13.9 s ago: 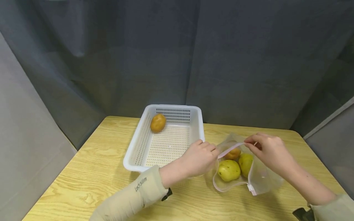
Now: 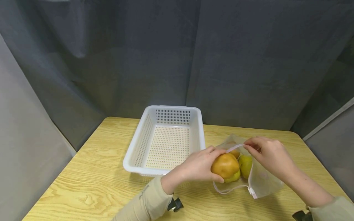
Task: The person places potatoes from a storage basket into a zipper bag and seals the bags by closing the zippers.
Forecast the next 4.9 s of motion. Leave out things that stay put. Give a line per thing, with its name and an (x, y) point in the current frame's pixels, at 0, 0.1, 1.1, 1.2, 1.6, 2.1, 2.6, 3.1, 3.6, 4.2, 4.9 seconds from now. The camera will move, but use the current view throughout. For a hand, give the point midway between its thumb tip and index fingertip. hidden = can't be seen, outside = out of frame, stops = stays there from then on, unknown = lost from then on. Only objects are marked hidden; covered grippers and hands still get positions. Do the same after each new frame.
brown potato: (225, 166) (226, 167) (234, 168) (234, 168) (235, 168) (238, 168) (240, 170) (241, 172) (242, 174) (242, 174) (243, 178)
left hand: (228, 164) (229, 165) (235, 167) (236, 166) (236, 165) (238, 165) (243, 165) (243, 167) (247, 170) (240, 169) (224, 157)

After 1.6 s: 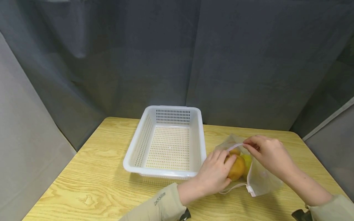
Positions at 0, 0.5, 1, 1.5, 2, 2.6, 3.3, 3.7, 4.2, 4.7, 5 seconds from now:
brown potato: (235, 168) (238, 168) (240, 169) (241, 172) (243, 174) (243, 174) (243, 178) stops
left hand: (236, 165) (238, 165) (243, 164) (243, 167) (247, 170) (240, 169) (224, 157) (222, 157) stops
right hand: (247, 146) (246, 145) (246, 145) (246, 146) (246, 146) (246, 147) (248, 147) (248, 146) (250, 148) (251, 152) (250, 155)

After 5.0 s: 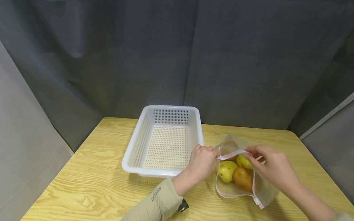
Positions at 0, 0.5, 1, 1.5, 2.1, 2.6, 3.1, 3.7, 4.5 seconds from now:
brown potato: (243, 178) (243, 178) (243, 178) (243, 178) (254, 172) (257, 168) (259, 167) (260, 162) (259, 159)
clear zipper bag with pink seal: (247, 171) (248, 170) (249, 170) (251, 170) (252, 166) (252, 165) (251, 163) (251, 157) (255, 154)
left hand: (219, 155) (219, 155) (221, 156) (222, 155) (225, 153) (223, 152) (222, 149) (223, 141) (221, 135)
right hand: (249, 154) (258, 171) (258, 196) (260, 198) (272, 187) (278, 177) (283, 173) (293, 163) (301, 156)

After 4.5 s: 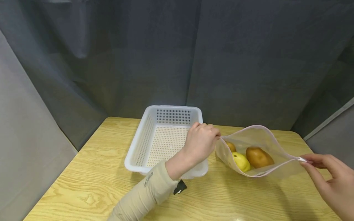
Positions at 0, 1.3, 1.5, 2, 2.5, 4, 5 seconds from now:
brown potato: (259, 158) (262, 165) (262, 167) (258, 171) (257, 172) (258, 175) (258, 175)
clear zipper bag with pink seal: (257, 154) (258, 157) (257, 159) (254, 159) (252, 161) (251, 166) (250, 168)
left hand: (223, 135) (218, 132) (216, 135) (218, 142) (224, 145) (261, 154) (272, 159)
right hand: (304, 157) (316, 158) (317, 165) (301, 167) (294, 164) (284, 162) (279, 162)

